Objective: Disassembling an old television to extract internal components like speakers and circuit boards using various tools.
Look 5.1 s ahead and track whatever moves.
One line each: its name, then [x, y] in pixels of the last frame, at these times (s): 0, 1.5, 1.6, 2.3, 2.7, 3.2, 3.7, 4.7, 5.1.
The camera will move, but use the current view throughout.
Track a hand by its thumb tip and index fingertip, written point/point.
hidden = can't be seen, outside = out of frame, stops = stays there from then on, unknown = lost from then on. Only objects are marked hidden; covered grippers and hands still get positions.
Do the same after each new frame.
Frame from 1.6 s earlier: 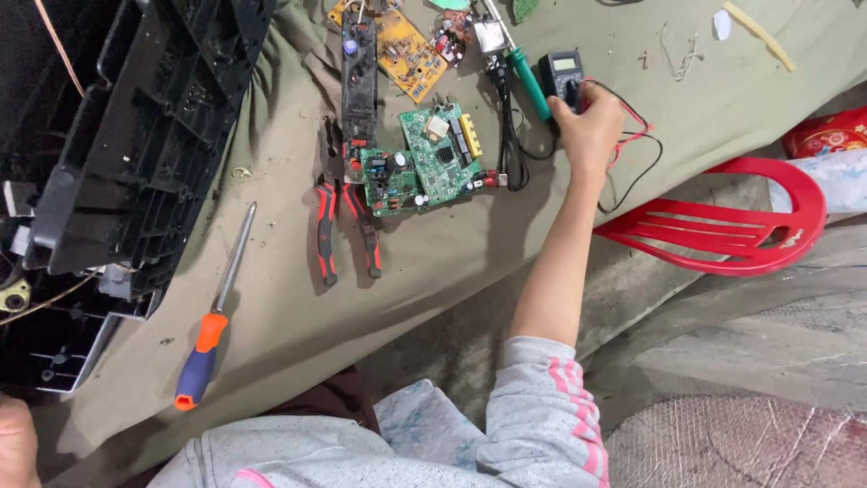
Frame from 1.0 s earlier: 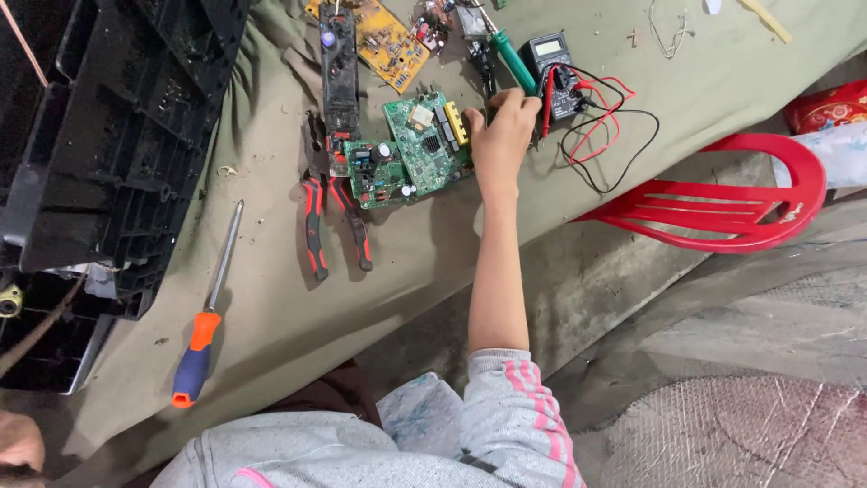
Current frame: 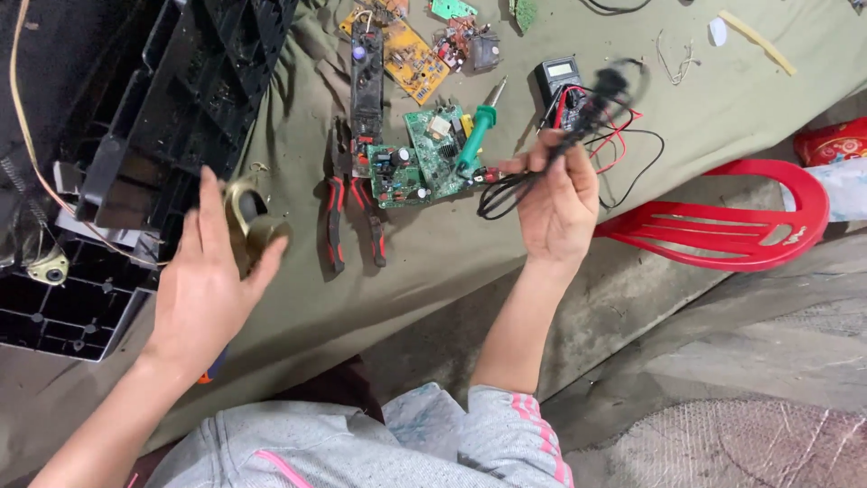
green-handled soldering iron with black cord: [481, 125] [512, 143] [534, 127] [531, 144] stops
oblong metal-framed speaker: [252, 217] [274, 196] [274, 196] [274, 196] [280, 244] [95, 428] [72, 454] [86, 458] [85, 461]
left hand: [284, 240]/[206, 174] [250, 265]/[266, 254] [247, 271]/[261, 258] [164, 324]/[177, 316] [117, 392]/[106, 359] outside outside outside outside
right hand: [555, 165]/[549, 139] [583, 112]/[581, 96] [574, 90]/[572, 74] [273, 247]/[268, 192] [247, 280]/[244, 244] outside/[27, 466] outside outside outside

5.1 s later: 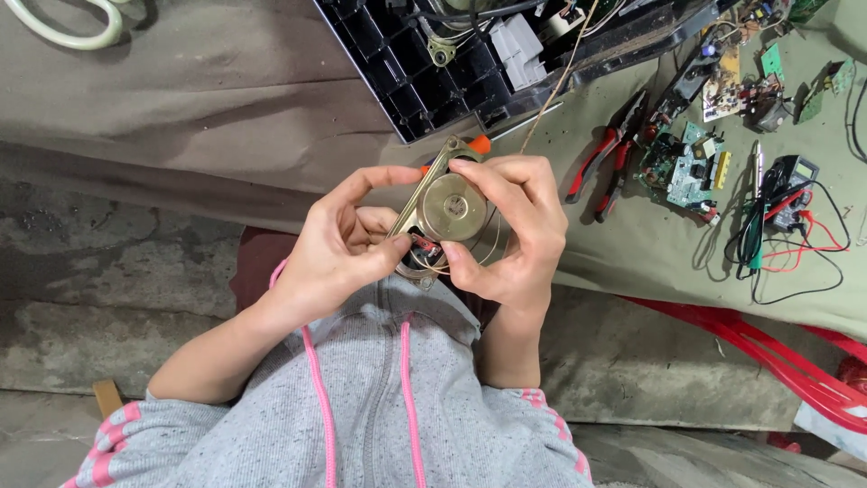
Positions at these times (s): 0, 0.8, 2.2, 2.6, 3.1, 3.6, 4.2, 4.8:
oblong metal-framed speaker: [446, 211] [442, 211] [406, 156] [399, 160] [406, 176] [406, 174] [411, 188] [410, 182]
left hand: [407, 243]/[415, 174] [403, 242]/[410, 177] [393, 244]/[358, 144] [402, 251]/[363, 154] [410, 261]/[368, 166] [406, 262]/[364, 169] [402, 270]/[364, 186] [403, 271]/[364, 184]
right hand: [435, 242]/[460, 167] [434, 242]/[457, 169] [448, 254]/[492, 205] [436, 248]/[521, 173] [444, 252]/[522, 177] [438, 252]/[512, 177] [431, 256]/[509, 176] [434, 249]/[506, 172]

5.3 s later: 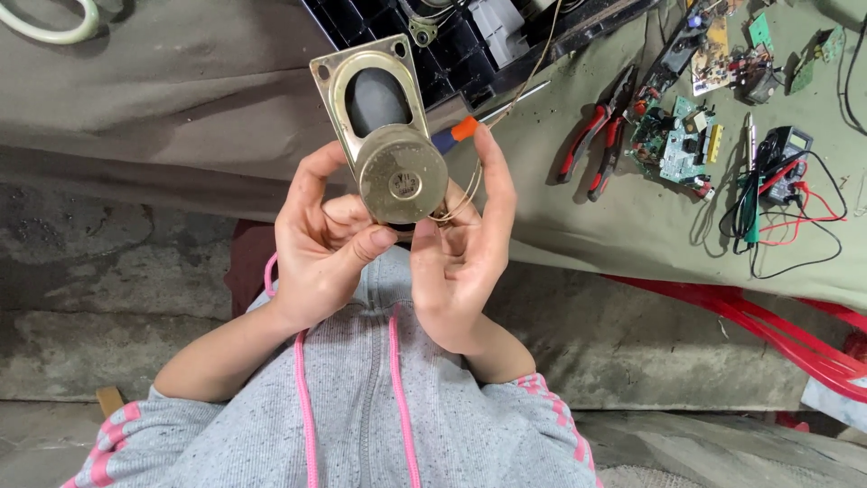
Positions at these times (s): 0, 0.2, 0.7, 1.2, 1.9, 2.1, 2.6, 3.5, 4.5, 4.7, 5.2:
oblong metal-framed speaker: [390, 146] [390, 144] [381, 139] [378, 138] [381, 140] [381, 141] [381, 144] [400, 156] [407, 160] [393, 142] [385, 143]
left hand: [387, 235]/[349, 150] [385, 233]/[348, 148] [375, 227]/[341, 141] [375, 228]/[337, 141] [375, 228]/[340, 139] [376, 229]/[341, 141] [380, 230]/[337, 150] [393, 242]/[346, 160] [399, 242]/[354, 161] [378, 228]/[342, 141] [355, 224]/[342, 127]
right hand: [424, 220]/[484, 146] [420, 220]/[477, 160] [419, 222]/[435, 222] [430, 221]/[439, 221] [433, 219]/[438, 214] [434, 218]/[437, 214] [428, 223]/[442, 216] [420, 223]/[447, 224] [426, 220]/[452, 225] [417, 222]/[439, 220] [414, 233]/[431, 230]

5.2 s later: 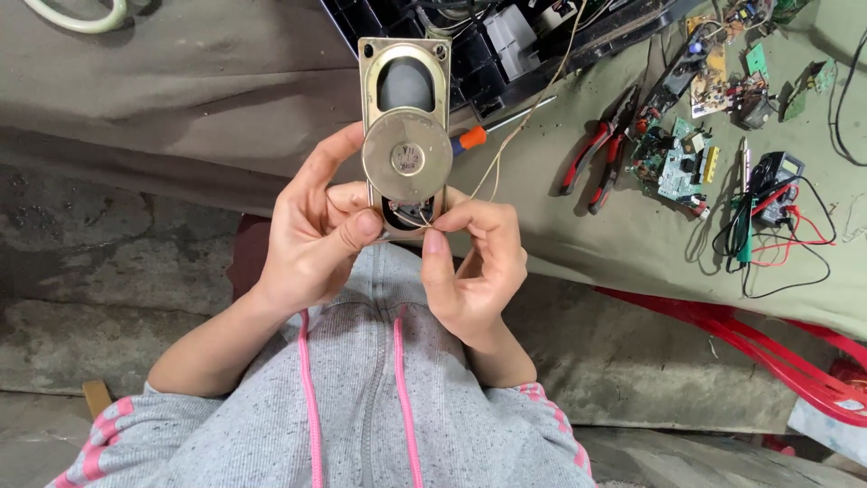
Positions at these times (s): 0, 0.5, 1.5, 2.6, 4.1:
oblong metal-framed speaker: [406, 144] [411, 152] [413, 155] [381, 137] [386, 143]
left hand: [374, 220]/[364, 127] [368, 223]/[369, 126] [371, 227]/[367, 134] [359, 219]/[334, 121] [354, 218]/[354, 126]
right hand: [431, 231]/[447, 229] [444, 227]/[456, 222] [445, 222]/[457, 213] [415, 234]/[426, 232] [407, 245]/[422, 235]

